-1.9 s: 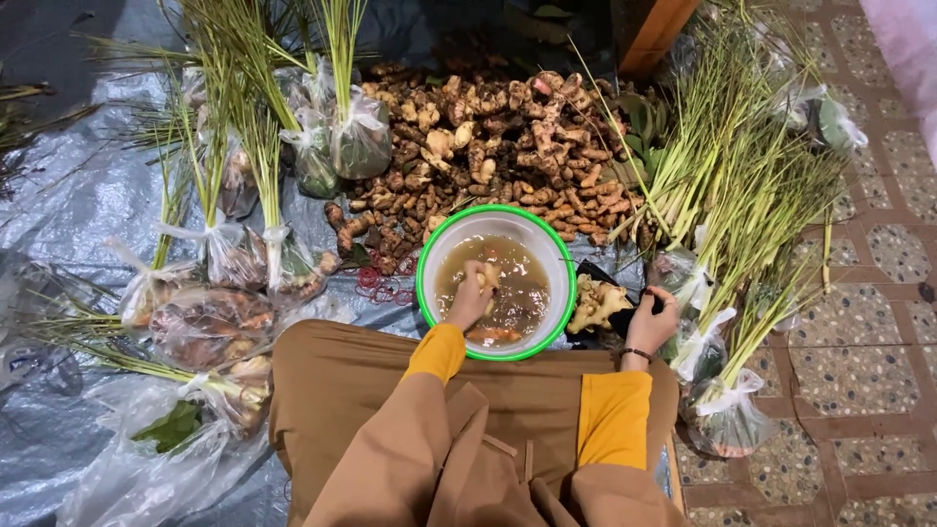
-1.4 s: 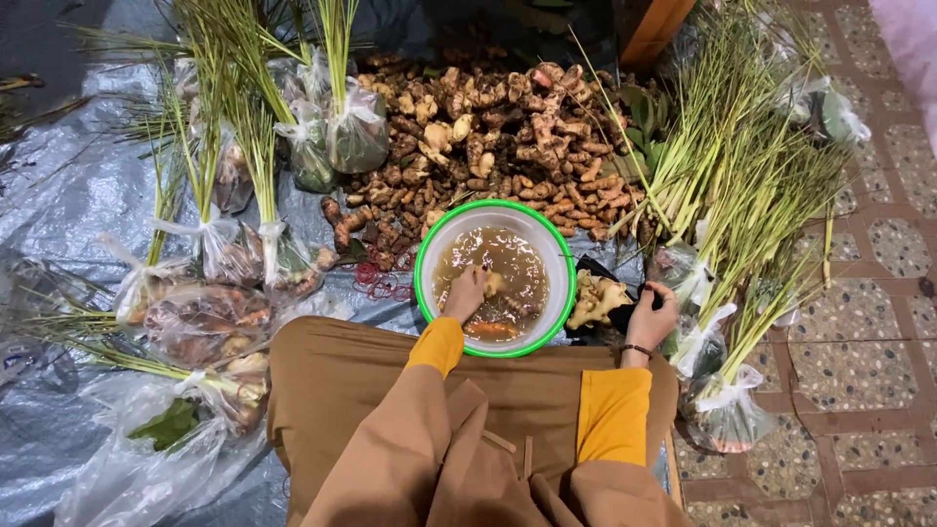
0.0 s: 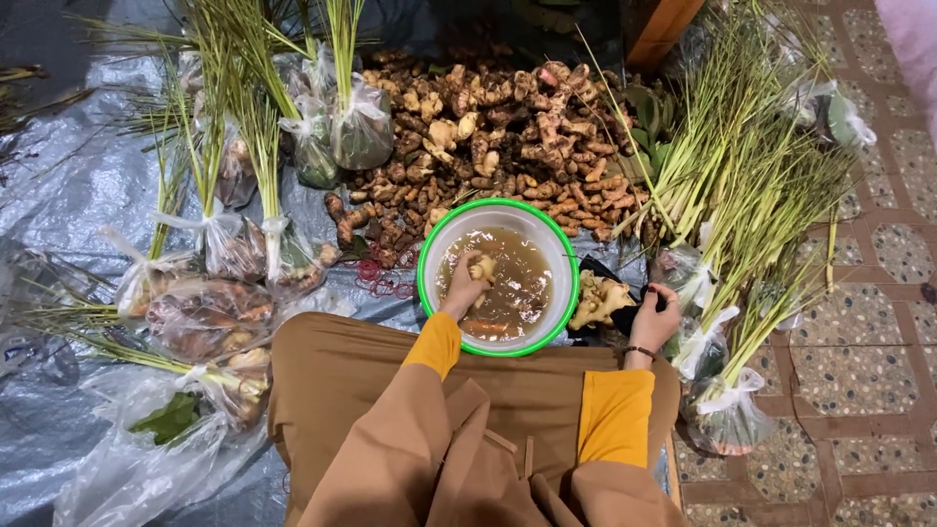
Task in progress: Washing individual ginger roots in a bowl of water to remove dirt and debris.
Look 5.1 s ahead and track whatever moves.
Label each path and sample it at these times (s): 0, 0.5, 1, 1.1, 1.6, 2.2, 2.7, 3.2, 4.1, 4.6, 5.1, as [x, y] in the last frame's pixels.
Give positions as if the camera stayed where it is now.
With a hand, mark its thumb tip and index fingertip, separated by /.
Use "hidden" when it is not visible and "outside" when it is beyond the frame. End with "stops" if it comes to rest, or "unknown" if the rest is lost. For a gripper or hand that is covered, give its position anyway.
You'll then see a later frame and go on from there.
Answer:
pale knobby ginger root: [482, 269] [482, 276] [475, 281] [477, 282] [479, 283] [482, 296] [476, 299] [478, 299] [486, 280] [496, 295] [487, 280]
left hand: [491, 287]/[480, 250] [492, 264]/[486, 270] [497, 277]/[491, 262] [497, 276]/[491, 264] [499, 272]/[492, 269] [501, 281]/[494, 282] [485, 281]/[473, 278] [492, 281]/[486, 279] [479, 274]/[474, 259] [490, 303]/[494, 279] [480, 260]/[483, 267]

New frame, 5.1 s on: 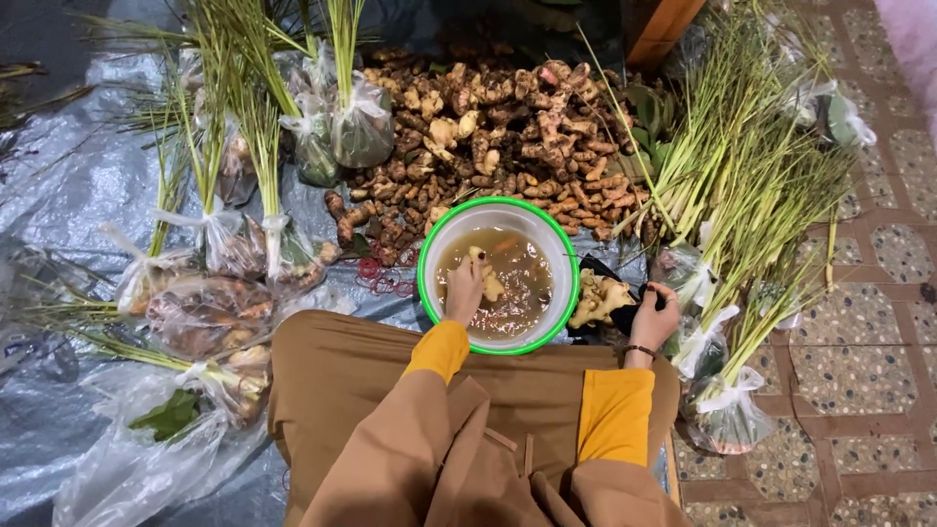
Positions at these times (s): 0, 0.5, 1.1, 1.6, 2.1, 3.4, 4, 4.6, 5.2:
left hand: [483, 259]/[485, 266] [493, 292]/[484, 268] [496, 265]/[500, 269] [503, 310]/[503, 290] [499, 269]/[493, 275] [508, 289]/[496, 265] [490, 282]/[481, 272] [485, 276]/[480, 278] [500, 295]/[490, 278]

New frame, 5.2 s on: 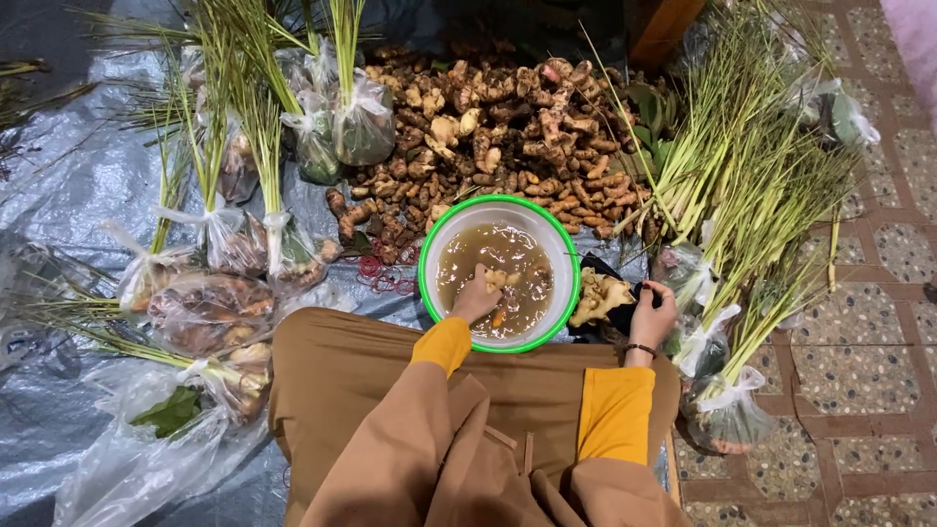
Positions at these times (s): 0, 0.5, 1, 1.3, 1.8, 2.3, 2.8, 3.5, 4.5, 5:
pale knobby ginger root: [496, 280] [493, 275] [502, 282] [504, 290] [512, 298] [504, 302] [502, 285] [497, 260] [489, 269] [485, 281]
small black cloth: [628, 310] [628, 311] [630, 312] [628, 310] [627, 311] [629, 311] [629, 311] [633, 308] [612, 297] [514, 289]
left hand: [499, 293]/[490, 276] [491, 280]/[484, 275] [492, 283]/[487, 284] [491, 270]/[487, 291] [512, 306]/[508, 289] [495, 281]/[493, 293] [500, 290]/[492, 286] [499, 270]/[492, 255] [490, 277]/[477, 279] [497, 290]/[490, 294]
right hand: [647, 284]/[647, 280] [647, 284]/[647, 281] [649, 285]/[648, 281] [648, 284]/[647, 281] [646, 285]/[645, 281] [646, 284]/[647, 282] [648, 284]/[647, 280] [653, 281]/[652, 277] [632, 275]/[613, 257] [521, 282]/[535, 247]

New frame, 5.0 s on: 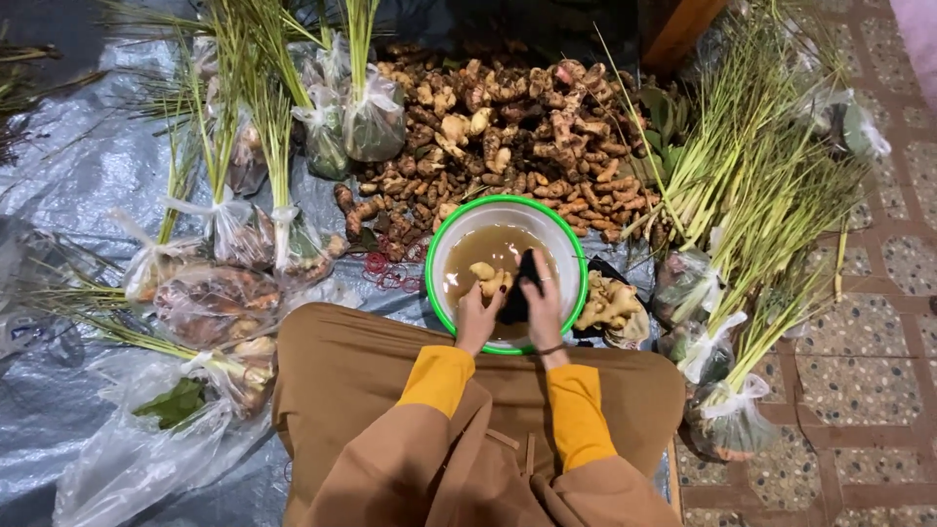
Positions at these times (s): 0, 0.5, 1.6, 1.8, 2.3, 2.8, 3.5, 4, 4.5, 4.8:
pale knobby ginger root: [492, 280] [485, 282] [505, 291] [509, 295] [491, 286] [496, 285] [510, 295] [500, 288] [513, 297] [510, 291]
small black cloth: [521, 288] [513, 290] [546, 300] [550, 303] [506, 311] [515, 309] [531, 311] [526, 301] [542, 303] [544, 299]
left hand: [504, 289]/[497, 293] [495, 286]/[493, 296] [505, 298]/[502, 305] [510, 301]/[507, 309] [488, 289]/[488, 301] [497, 296]/[497, 294] [521, 311]/[506, 304] [505, 300]/[500, 289] [512, 308]/[507, 302] [501, 298]/[505, 305]
right hand: [528, 282]/[543, 247] [489, 302]/[511, 270] [561, 276]/[536, 273] [563, 282]/[540, 273] [497, 316]/[509, 272] [509, 294]/[515, 277] [538, 284]/[530, 299] [508, 294]/[518, 290] [540, 283]/[535, 298] [568, 272]/[529, 277]

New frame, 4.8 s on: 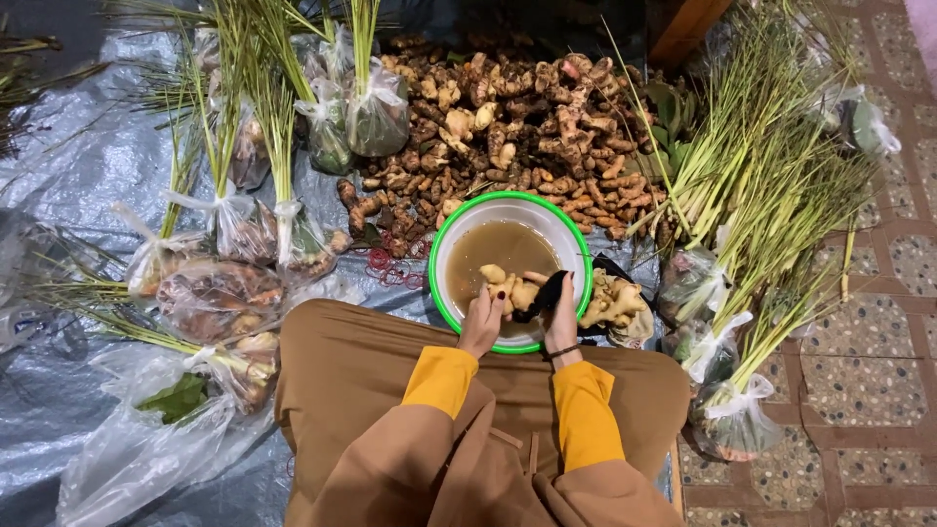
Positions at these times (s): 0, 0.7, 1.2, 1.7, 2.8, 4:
small black cloth: [545, 296] [536, 296] [533, 295] [531, 294] [532, 292] [524, 293]
left hand: [501, 295]/[506, 302] [511, 303]/[504, 297] [515, 305]/[507, 296] [509, 302]/[503, 296] [508, 301]/[502, 294] [501, 294]/[496, 282]
right hand: [569, 269]/[530, 274] [527, 282]/[520, 276] [525, 289]/[523, 274] [521, 292]/[525, 269] [526, 294]/[538, 262] [511, 294]/[515, 275]

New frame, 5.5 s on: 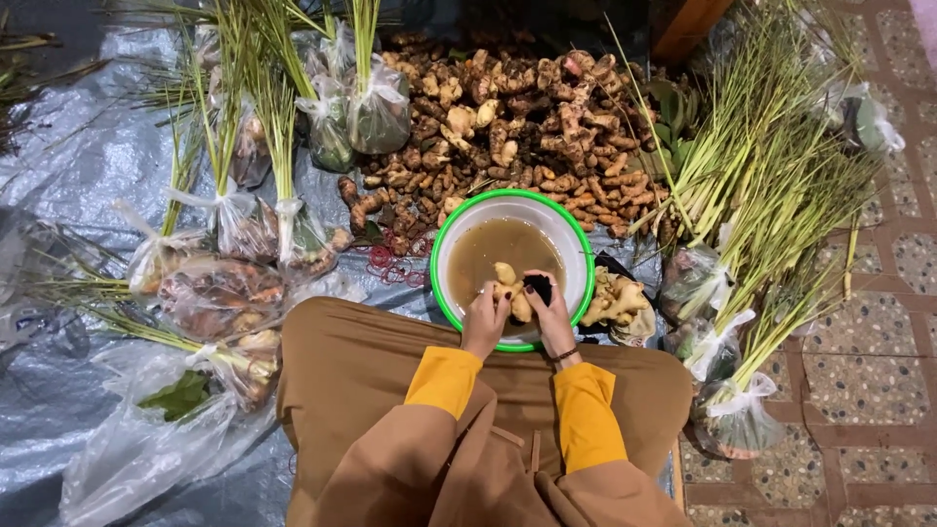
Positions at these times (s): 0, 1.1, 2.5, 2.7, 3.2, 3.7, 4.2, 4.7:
pale knobby ginger root: [514, 291] [503, 282] [519, 323] [516, 328] [515, 333] stops
left hand: [508, 297]/[502, 290] [496, 291]/[501, 286] [509, 303]/[513, 310] [506, 302]/[512, 314] [506, 308]/[512, 322] [512, 313]/[512, 326] stops
right hand: [526, 283]/[527, 271] [508, 290]/[512, 283] [559, 278]/[552, 269] [524, 286]/[517, 271] [513, 290]/[515, 286] [533, 279]/[529, 295] [520, 291]/[523, 296] [540, 281]/[531, 290]

